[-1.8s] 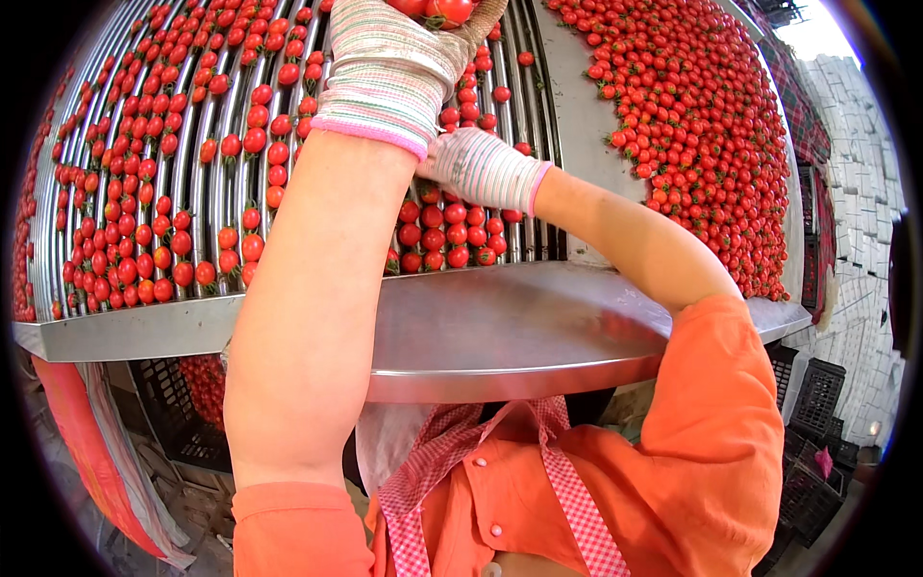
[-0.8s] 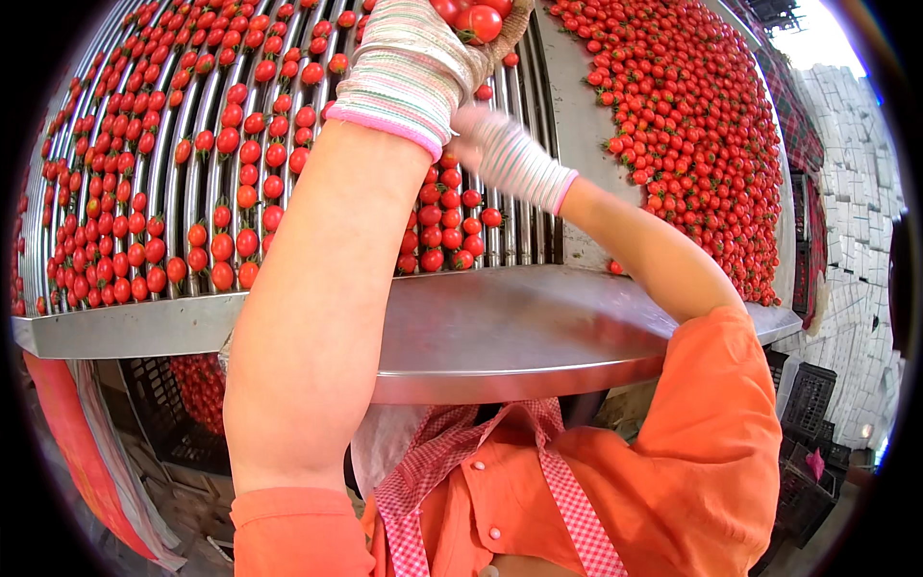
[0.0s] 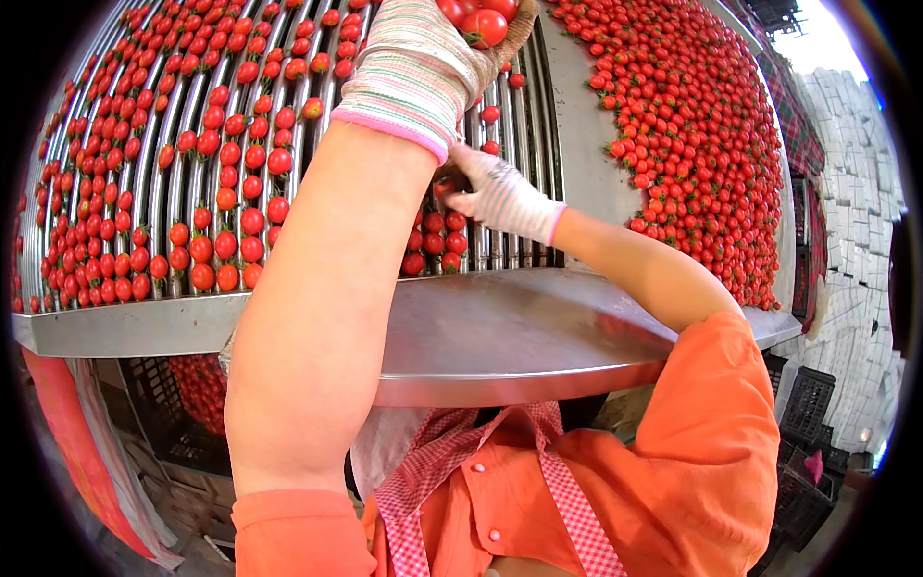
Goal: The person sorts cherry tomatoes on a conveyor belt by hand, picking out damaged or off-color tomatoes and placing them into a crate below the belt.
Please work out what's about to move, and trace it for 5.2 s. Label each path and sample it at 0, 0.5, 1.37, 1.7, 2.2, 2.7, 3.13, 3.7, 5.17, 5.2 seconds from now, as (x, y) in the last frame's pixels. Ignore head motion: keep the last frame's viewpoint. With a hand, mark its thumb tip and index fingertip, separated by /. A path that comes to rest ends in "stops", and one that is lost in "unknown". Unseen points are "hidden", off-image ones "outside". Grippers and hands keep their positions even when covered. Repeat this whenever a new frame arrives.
handful of red cherry tomatoes: (480, 20) (501, 33) (495, 28) outside (188, 417) hidden hidden hidden hidden hidden
small red cherry tomato: (446, 188) (533, 108) hidden hidden hidden hidden hidden hidden hidden hidden
left hand: outside outside outside outside (163, 413)/(169, 392) (343, 108)/(342, 61) (417, 98)/(419, 87) (365, 93)/(344, 77) (572, 165)/(555, 144) (574, 167)/(558, 144)
right hand: (446, 194)/(425, 143) (531, 116)/(540, 81) (594, 152)/(613, 74) (607, 156)/(606, 121) (593, 156)/(586, 122) (605, 156)/(598, 122) (626, 166)/(622, 127) (623, 160)/(618, 125) (677, 172)/(686, 150) (689, 179)/(702, 159)

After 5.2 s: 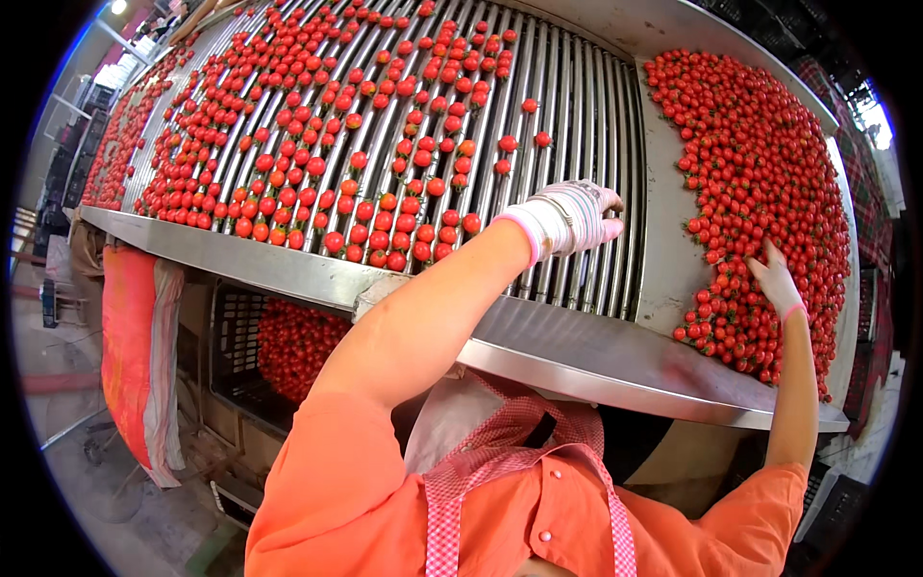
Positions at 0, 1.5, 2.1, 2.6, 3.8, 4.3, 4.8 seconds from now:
left hand: (618, 227)/(611, 207) (622, 146)/(620, 134) (571, 87)/(580, 83) (597, 106)/(599, 114) (604, 110)/(607, 107) (617, 110)/(616, 108) (623, 115)/(622, 113)
right hand: (752, 260)/(768, 240) (696, 228)/(692, 211) (629, 198)/(627, 188) (627, 154)/(630, 143) (611, 195)/(606, 178) (604, 262)/(594, 240) (619, 287)/(622, 274)

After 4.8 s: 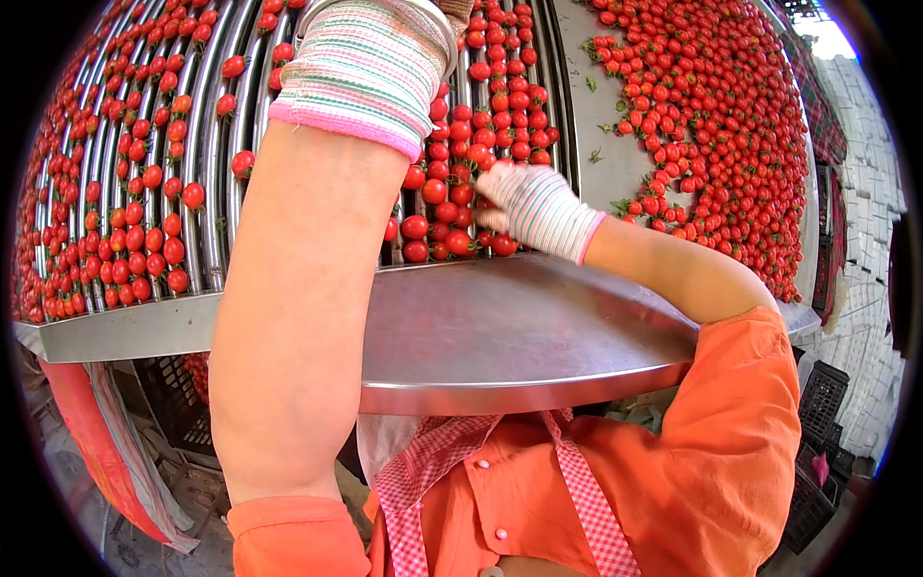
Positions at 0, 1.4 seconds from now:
right hand: (488, 216)/(491, 195) (458, 201)/(450, 191)

